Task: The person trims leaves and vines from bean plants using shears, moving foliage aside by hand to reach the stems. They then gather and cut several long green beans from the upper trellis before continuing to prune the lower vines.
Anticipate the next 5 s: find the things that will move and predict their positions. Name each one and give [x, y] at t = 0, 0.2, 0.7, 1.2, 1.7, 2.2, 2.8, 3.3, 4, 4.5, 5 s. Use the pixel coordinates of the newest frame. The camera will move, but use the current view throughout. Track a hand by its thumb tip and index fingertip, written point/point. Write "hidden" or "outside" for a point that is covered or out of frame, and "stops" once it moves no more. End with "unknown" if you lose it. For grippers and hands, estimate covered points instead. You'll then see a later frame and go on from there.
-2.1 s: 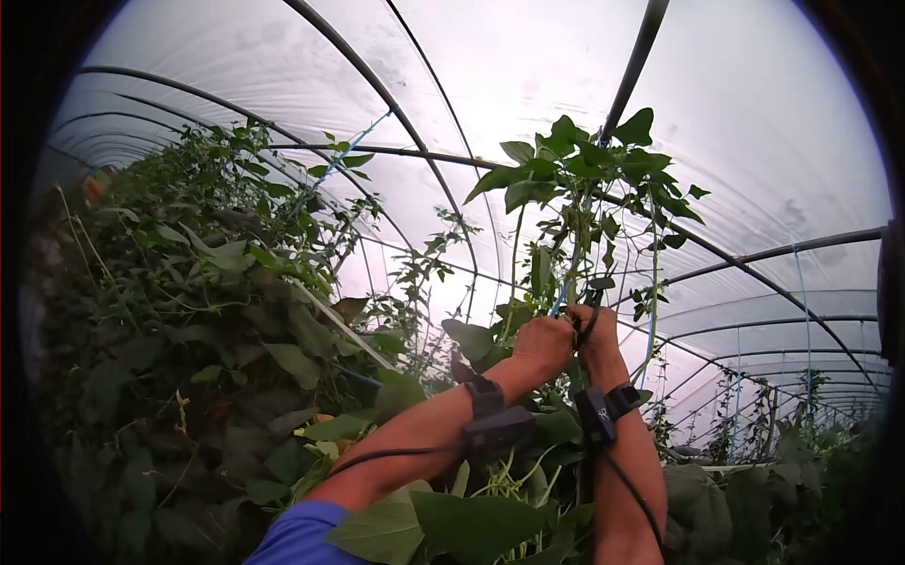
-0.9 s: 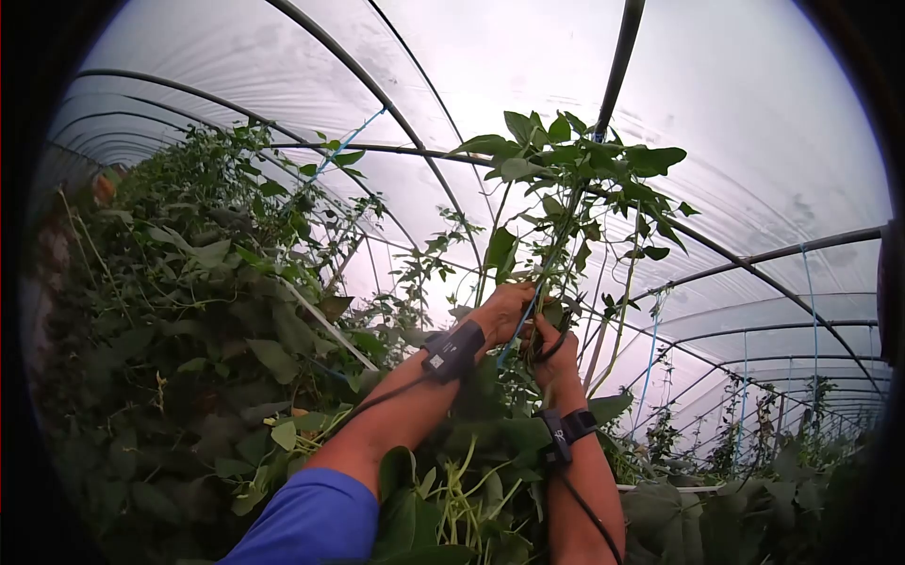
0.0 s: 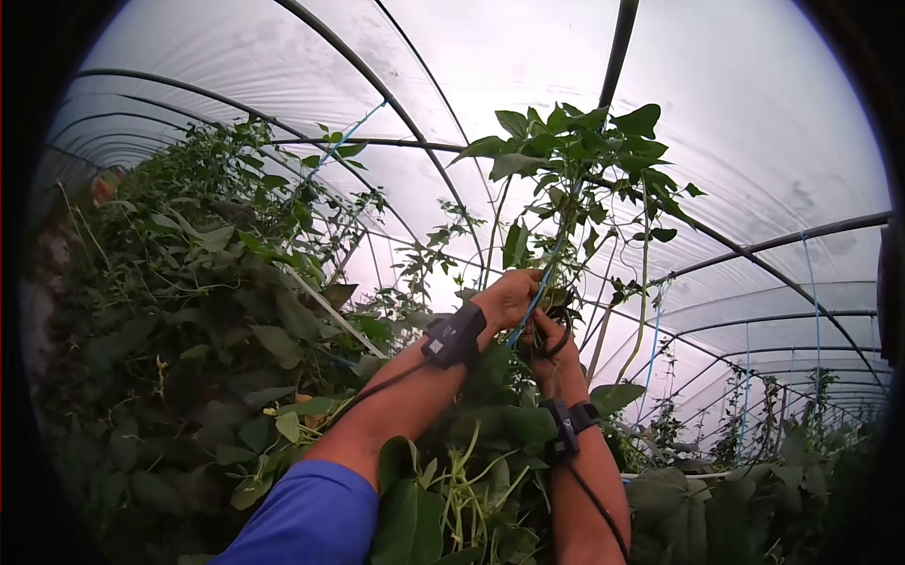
black pruning shears: [557, 325] [553, 330] [542, 342] [529, 336] [543, 330] [547, 320] [576, 245] [586, 262] [610, 344] [609, 340] [608, 334]
leafy vine bunch with long green beans: [568, 202] [569, 203] [568, 201] [568, 197] [568, 196] [566, 180] [565, 168] [573, 179] [552, 222] [538, 231] [546, 232]
left hand: [537, 290]/[553, 280] [540, 283]/[547, 276] [536, 282]/[540, 275] [538, 289]/[539, 280] [528, 272]/[528, 280] [528, 239]/[509, 250] [550, 269]/[541, 279] [553, 288]/[541, 296] [555, 425]/[536, 428] [554, 401]/[540, 373] [551, 319]/[573, 260]
right hand: [539, 307]/[533, 314] [536, 307]/[530, 314] [528, 320]/[530, 349] [511, 318]/[516, 329] [523, 314]/[515, 327] [529, 310]/[522, 324] [550, 247]/[551, 234] [570, 242]/[563, 254] [573, 334]/[566, 355] [581, 334]/[580, 357] [569, 339]/[575, 358]

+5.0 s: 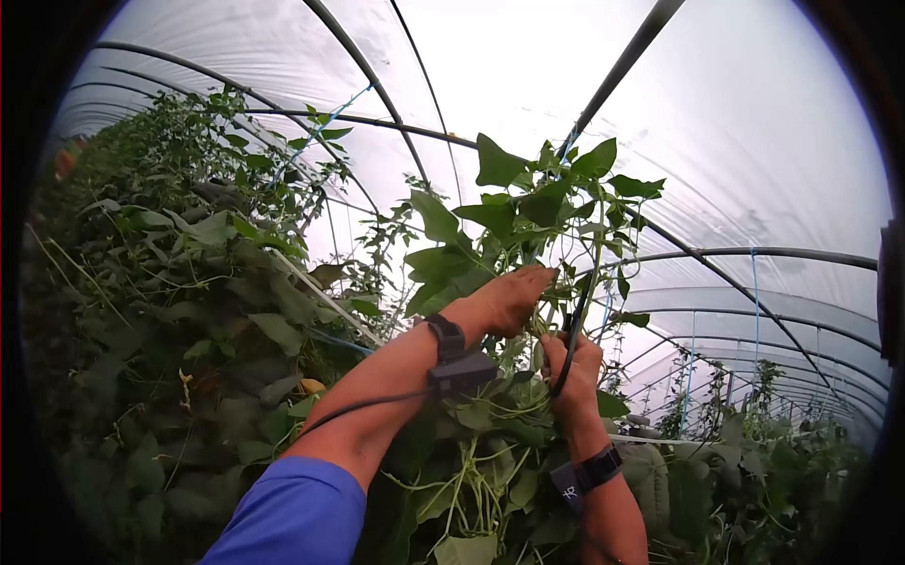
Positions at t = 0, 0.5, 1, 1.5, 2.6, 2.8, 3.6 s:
black pruning shears: [574, 332] [551, 343] [617, 412] [586, 436] [551, 450] [545, 452] [553, 471]
leafy vine bunch with long green beans: [530, 247] [529, 255] [535, 258] [505, 269] [445, 369] [440, 378] [490, 392]
left hand: [526, 312]/[548, 268] [524, 317]/[532, 303] [537, 286]/[534, 296] [492, 276]/[494, 304] unknown
right hand: [546, 334]/[549, 347] [534, 353]/[544, 356] [605, 399]/[594, 401] [571, 421]/[569, 426] unknown

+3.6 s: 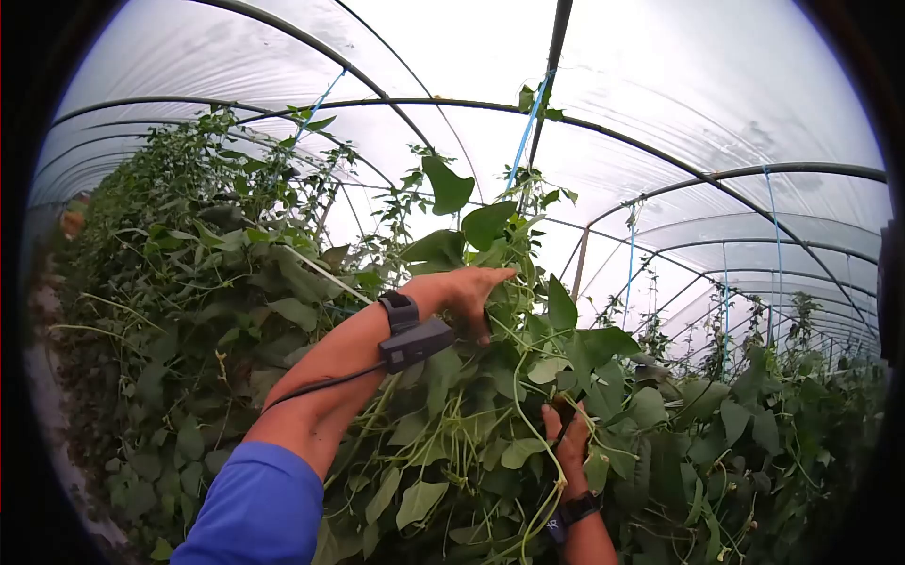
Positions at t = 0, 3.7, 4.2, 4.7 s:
leafy vine bunch with long green beans: [502, 339] [392, 425] stops

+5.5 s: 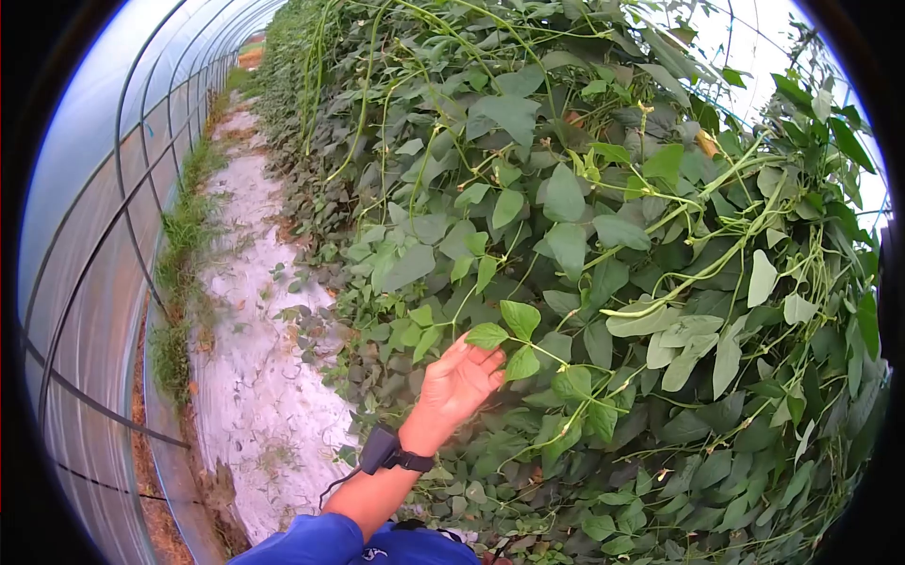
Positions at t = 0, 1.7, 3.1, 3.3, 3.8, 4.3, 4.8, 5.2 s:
black pruning shears: [498, 552] hidden hidden [371, 408] [372, 296] [348, 233] [351, 202] [360, 212]
vine shoot with pale leaves: hidden [381, 268] [381, 268] [391, 256] [357, 177] [346, 144] [341, 157] [316, 165]

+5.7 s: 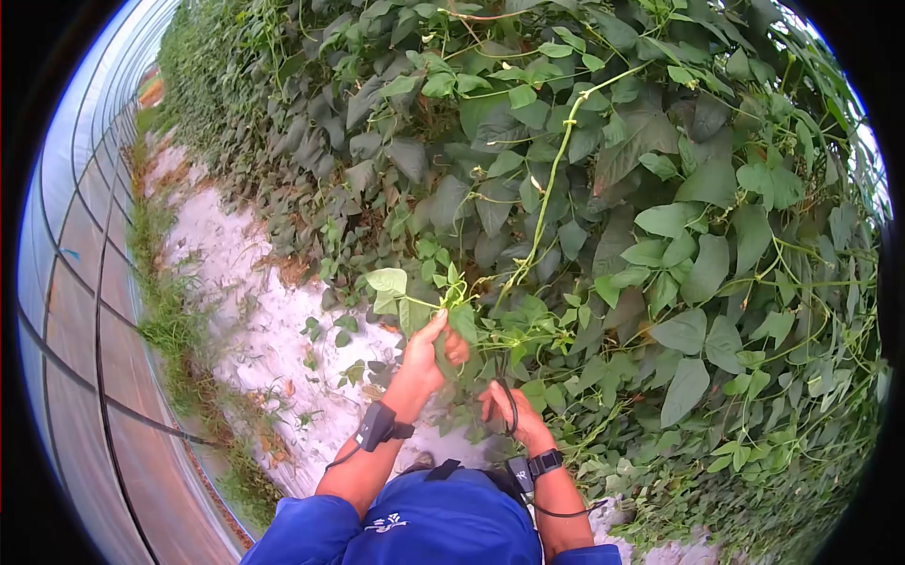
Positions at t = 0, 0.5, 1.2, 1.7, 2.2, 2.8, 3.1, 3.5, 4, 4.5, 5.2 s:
black pruning shears: [505, 393] [504, 409] [515, 443] [520, 446] [594, 345] [583, 339] [540, 381] [540, 371] [568, 341] [624, 283] [625, 94]
vine shoot with pale leaves: [427, 301] [399, 310] hidden hidden hidden hidden hidden hidden hidden hidden hidden
thin vine tip with buds: hidden hidden hidden hidden hidden hidden hidden outside outside outside [521, 57]
left hand: [441, 308]/[443, 333] [403, 321]/[405, 344] [434, 410]/[423, 389] [446, 419]/[442, 407] [430, 442]/[424, 430] [421, 444]/[414, 434] [438, 436]/[435, 422] [462, 395]/[463, 380] [587, 104]/[581, 70] outside [599, 24]/[597, 21]
right hand: [493, 384]/[483, 405] [492, 399]/[494, 424] [501, 434]/[501, 453] [505, 440]/[505, 455] [581, 341]/[599, 354] [573, 330]/[585, 351] [525, 370]/[542, 384] [522, 360]/[541, 380] [552, 329]/[566, 344] [612, 271]/[633, 287] [606, 96]/[611, 127]

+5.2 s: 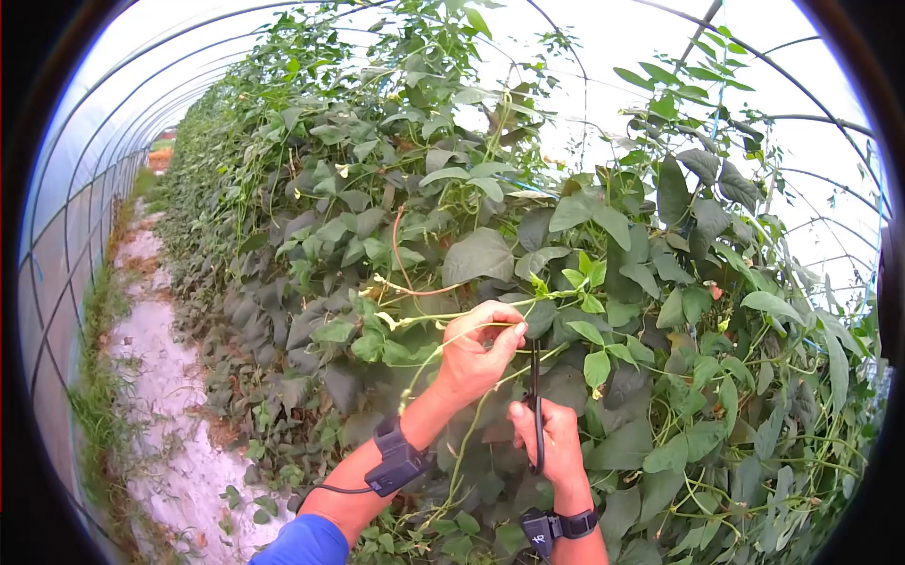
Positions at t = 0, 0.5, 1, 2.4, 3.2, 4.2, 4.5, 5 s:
black pruning shears: [536, 395] [526, 377] [541, 420] [615, 480] [618, 478] [746, 432] [733, 449] [710, 459]
thin vine tip with buds: [452, 321] [446, 328] [466, 354] hidden hidden hidden hidden hidden
small yellow-green leaf sprig: hidden hidden hidden [613, 413] [607, 422] [471, 432] [483, 442] hidden
leafy bean branch with flower stalk: [792, 346] [792, 346] [792, 346] [792, 346] [792, 346] [786, 372] [777, 408] [751, 424]
left hand: [520, 326]/[519, 322] [513, 337]/[511, 331] [510, 361]/[509, 356] [598, 452]/[597, 448] [597, 451]/[591, 457] [463, 439]/[468, 436] [472, 452]/[481, 446] [496, 522]/[515, 504]
right hand: [514, 405]/[518, 425] [504, 376]/[513, 402] [518, 417]/[529, 444] [602, 481]/[593, 500] [609, 459]/[597, 480] [749, 409]/[736, 396] [732, 426]/[724, 417] [711, 433]/[698, 428]

